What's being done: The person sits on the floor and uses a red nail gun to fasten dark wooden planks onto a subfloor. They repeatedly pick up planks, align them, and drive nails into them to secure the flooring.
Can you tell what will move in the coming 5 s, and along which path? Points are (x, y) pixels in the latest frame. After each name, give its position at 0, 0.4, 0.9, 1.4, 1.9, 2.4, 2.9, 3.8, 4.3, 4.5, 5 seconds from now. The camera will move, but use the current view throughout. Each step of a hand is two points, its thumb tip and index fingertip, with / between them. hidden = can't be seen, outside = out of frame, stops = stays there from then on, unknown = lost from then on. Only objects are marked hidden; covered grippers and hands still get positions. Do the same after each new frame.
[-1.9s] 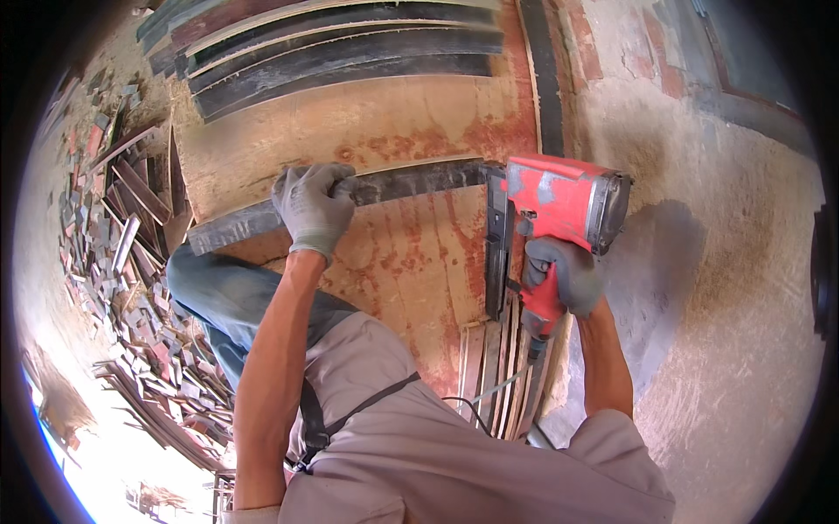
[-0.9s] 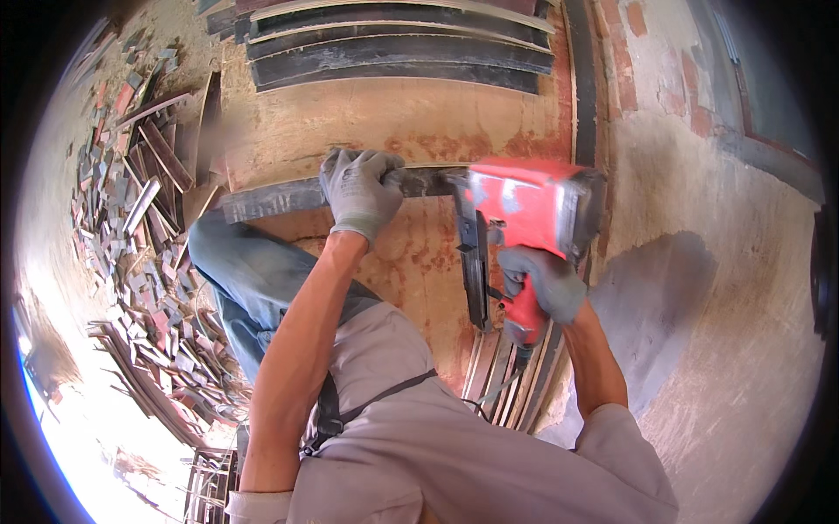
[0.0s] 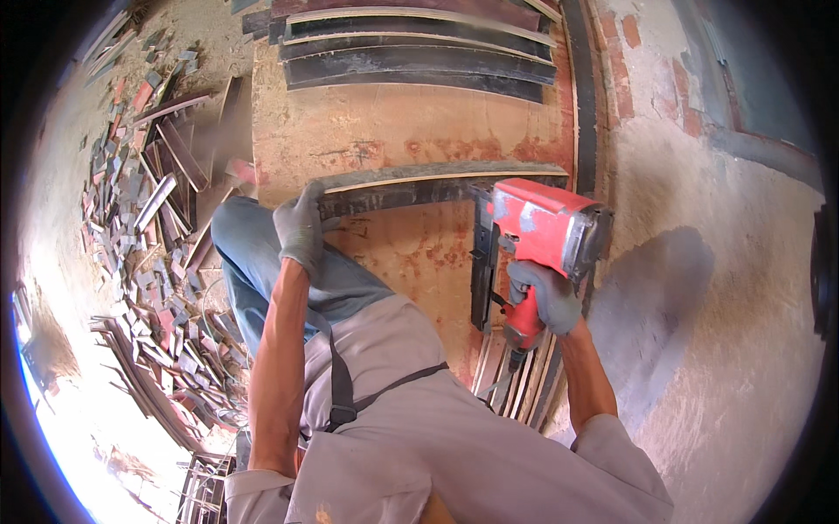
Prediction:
red pneumatic nail gun: (532, 244) (517, 243) (503, 248) (482, 247) (444, 253) (433, 270) (406, 255) stops
joined pair of dark planks: (439, 186) (449, 190) (453, 189) (458, 188) (461, 183) (343, 167) (195, 200) (217, 155) stops
dark grey plank: (417, 76) (417, 76) (417, 76) (417, 76) (417, 76) (417, 76) (417, 76) (401, 125) (407, 158) (408, 157) (403, 170)
black plank: (419, 60) (419, 60) (419, 60) (419, 60) (419, 60) (419, 60) (419, 60) (419, 60) (419, 60) (420, 69) (413, 155)
left hand: (315, 186)/(321, 192) (330, 193)/(338, 202) (337, 195)/(347, 205) (344, 198)/(350, 207) (348, 205)/(353, 210) (198, 195)/(211, 183) (155, 254)/(144, 249) (285, 140)/(272, 115) (272, 164)/(266, 159) (278, 162)/(269, 159) (267, 162)/(262, 165)
right hand: (516, 268)/(523, 286) (497, 268)/(504, 284) (485, 276)/(488, 293) (466, 272)/(461, 274) (427, 282)/(432, 286) (423, 299)/(448, 259) (515, 95)/(539, 79) (507, 140)/(522, 131) (536, 79)/(560, 78) (526, 85)/(549, 87) (570, 173)/(562, 172)

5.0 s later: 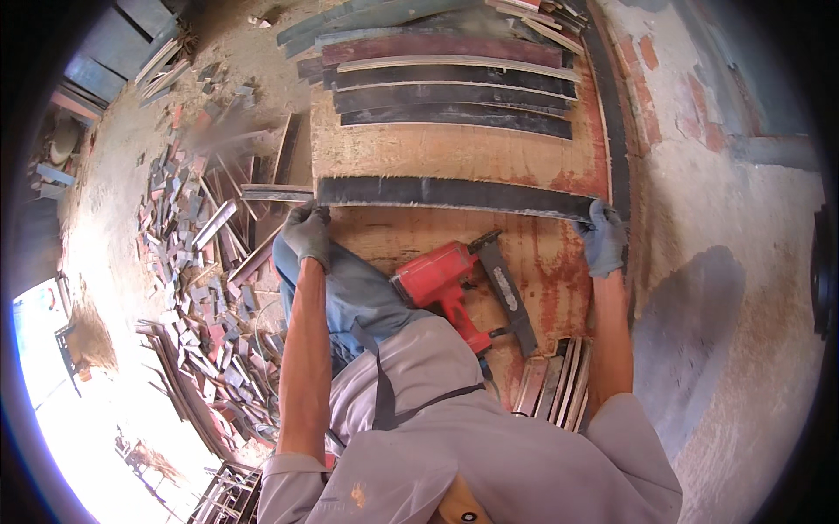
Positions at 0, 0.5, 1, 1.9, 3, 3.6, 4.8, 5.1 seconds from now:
red pneumatic nail gun: (450, 282) (450, 282) (450, 282) (450, 282) (450, 282) (450, 282) (533, 294) (603, 259)
black plank: (452, 193) (442, 206) (445, 214) (432, 215) (434, 210) (443, 211) (434, 211) (436, 209)
left hand: (322, 198)/(318, 201) (306, 204)/(310, 203) (320, 211)/(315, 203) (303, 215)/(296, 204) (431, 226)/(435, 193) (438, 205)/(441, 198) (437, 198)/(438, 196) (438, 197)/(439, 195)
right hand: (598, 201)/(592, 201) (561, 203)/(561, 200) (563, 215)/(563, 211) (546, 215)/(551, 208) (545, 211)/(549, 208) (543, 214)/(548, 211) (518, 327)/(530, 297) (586, 278)/(584, 279)

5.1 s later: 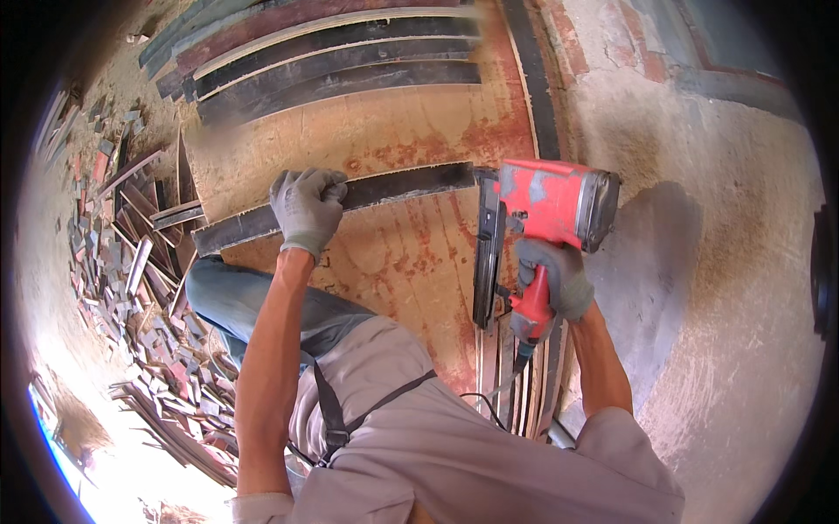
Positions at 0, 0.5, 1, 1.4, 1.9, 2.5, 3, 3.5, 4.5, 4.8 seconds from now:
red pneumatic nail gun: (540, 225) (531, 217) (505, 216) (494, 216) (458, 224) (469, 231) (475, 242) (470, 244) (424, 264) (412, 268)
dark grey plank: hidden hidden hidden hidden hidden hidden (395, 179) (396, 181) (415, 168) (418, 168)
black plank: (341, 195) (339, 198) (333, 198) (330, 199) (330, 198) (349, 188) (399, 198) (400, 198) (420, 180) (422, 178)
left hand: (338, 184)/(338, 182) (338, 186)/(340, 183) (339, 185)/(341, 181) (340, 183)/(341, 181) (341, 186)/(341, 181) (217, 218)/(229, 222) (270, 231)/(282, 227) (274, 231)/(283, 227) (314, 240)/(310, 229) (315, 235)/(318, 227)
right hand: (523, 247)/(521, 247) (515, 240)/(513, 235) (491, 247)/(484, 237) (479, 244)/(480, 243) (443, 254)/(436, 240) (463, 257)/(454, 243) (463, 268)/(473, 284) (460, 269)/(469, 285) (418, 293)/(423, 301) (409, 294)/(414, 301)

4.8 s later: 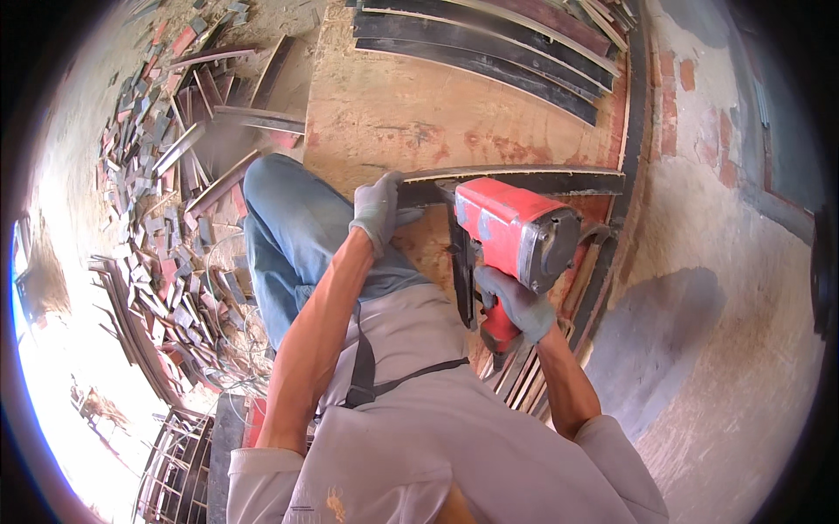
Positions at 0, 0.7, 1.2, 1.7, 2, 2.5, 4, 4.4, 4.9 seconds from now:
red pneumatic nail gun: (505, 246) (493, 242) (509, 256) (498, 205) (523, 206) (515, 206) stops
dark grey plank: (509, 172) (517, 167) (399, 109) (180, 114) (201, 96) stops
black plank: (509, 182) (519, 182) (404, 132) (182, 120) (200, 99) stops
black plank with pale edge: (498, 20) (498, 20) (498, 20) (498, 20) (498, 20) (498, 20) (481, 133) (478, 160) (466, 141)
reddish-brown plank: (544, 16) (544, 16) (544, 16) (544, 16) (544, 16) (544, 16) (489, 97) (478, 102) (487, 112)
left hand: (406, 185)/(410, 179) (403, 175)/(415, 179) (227, 159)/(248, 159) (193, 170)/(205, 161) (296, 95)/(291, 78) (364, 52)/(344, 19) (328, 89)/(305, 95) (316, 98)/(312, 76) (311, 92)/(313, 76)
right hand: (483, 271)/(483, 280) (473, 267)/(474, 274) (497, 280)/(511, 258) (497, 236)/(530, 216) (506, 235)/(545, 220) (578, 67)/(599, 39) (596, 164)/(604, 157) (611, 189)/(603, 183) (586, 178)/(577, 174)

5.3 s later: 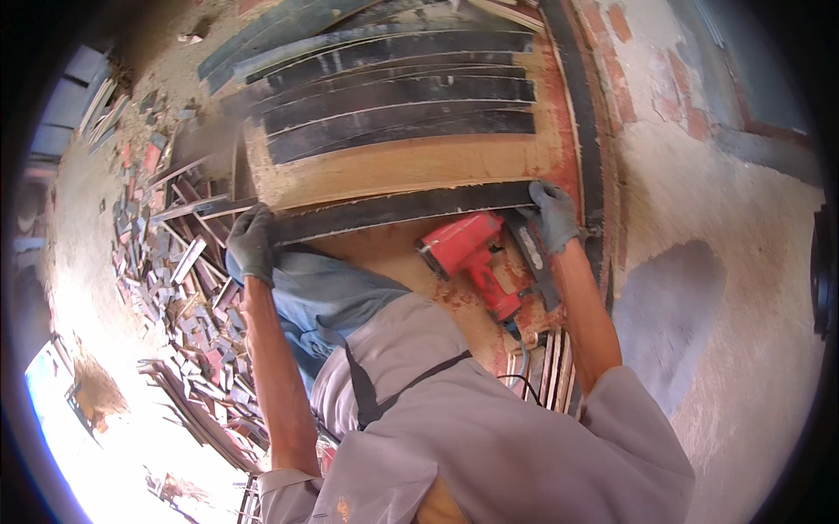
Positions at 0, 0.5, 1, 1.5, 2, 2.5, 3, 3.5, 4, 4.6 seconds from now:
black plank with pale edge: (401, 207) (414, 214) (406, 192) (403, 200) (400, 199) (396, 187) (388, 191) (402, 193) stops
reddish-brown plank: (393, 193) (389, 171) (394, 177) (399, 183) (397, 183) (391, 180) (386, 177) (400, 178) stops
left hand: (266, 209)/(265, 203) (262, 213)/(254, 193) (270, 211)/(265, 198) (269, 208)/(264, 204) (260, 205)/(260, 201) (268, 210)/(261, 201) (264, 219)/(251, 204) (259, 217)/(251, 212) stops
right hand: (537, 185)/(532, 181) (554, 189)/(545, 185) (547, 168)/(544, 161) (539, 177)/(540, 173) (540, 176)/(537, 173) (530, 177)/(531, 173) (523, 175)/(524, 168) stops

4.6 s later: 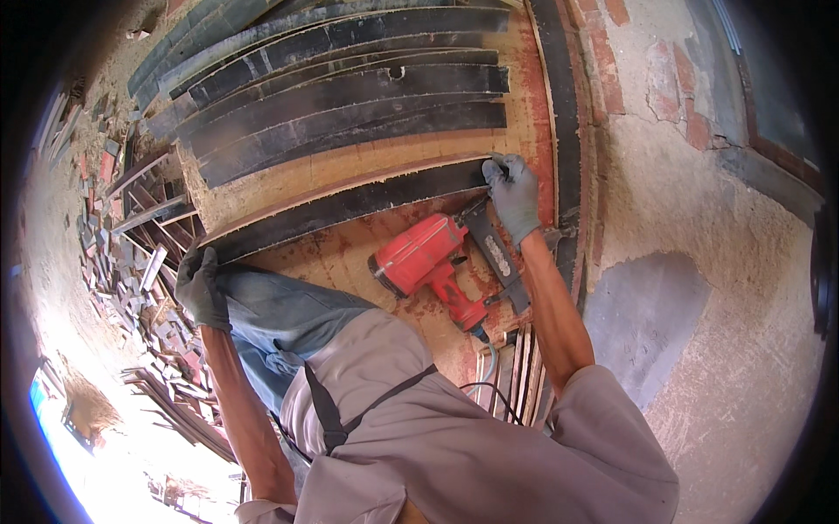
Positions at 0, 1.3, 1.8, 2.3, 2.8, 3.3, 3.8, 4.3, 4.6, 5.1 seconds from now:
red pneumatic nail gun: (434, 263) (434, 263) (434, 263) (437, 259) (565, 242) (551, 220) (527, 223) (505, 229) (475, 233) (480, 245)
reddish-brown plank: (342, 186) (361, 180) (374, 176) (375, 175) hidden hidden hidden hidden hidden hidden
left hand: (208, 250)/(198, 240) (378, 211)/(359, 176) (374, 190)/(364, 176) (372, 183)/(364, 180) (370, 180)/(362, 178) (371, 180)/(364, 179) (371, 180)/(365, 177) (369, 180)/(366, 177) (363, 178)/(364, 172) (211, 225)/(209, 245)
right hand: (486, 166)/(489, 161) (486, 161)/(493, 161) (488, 161)/(496, 158) (425, 284)/(471, 245) (545, 264)/(544, 267) (537, 238)/(544, 254) (516, 248)/(526, 261) (497, 257)/(508, 270) (471, 259)/(485, 270) (474, 264)/(489, 279)

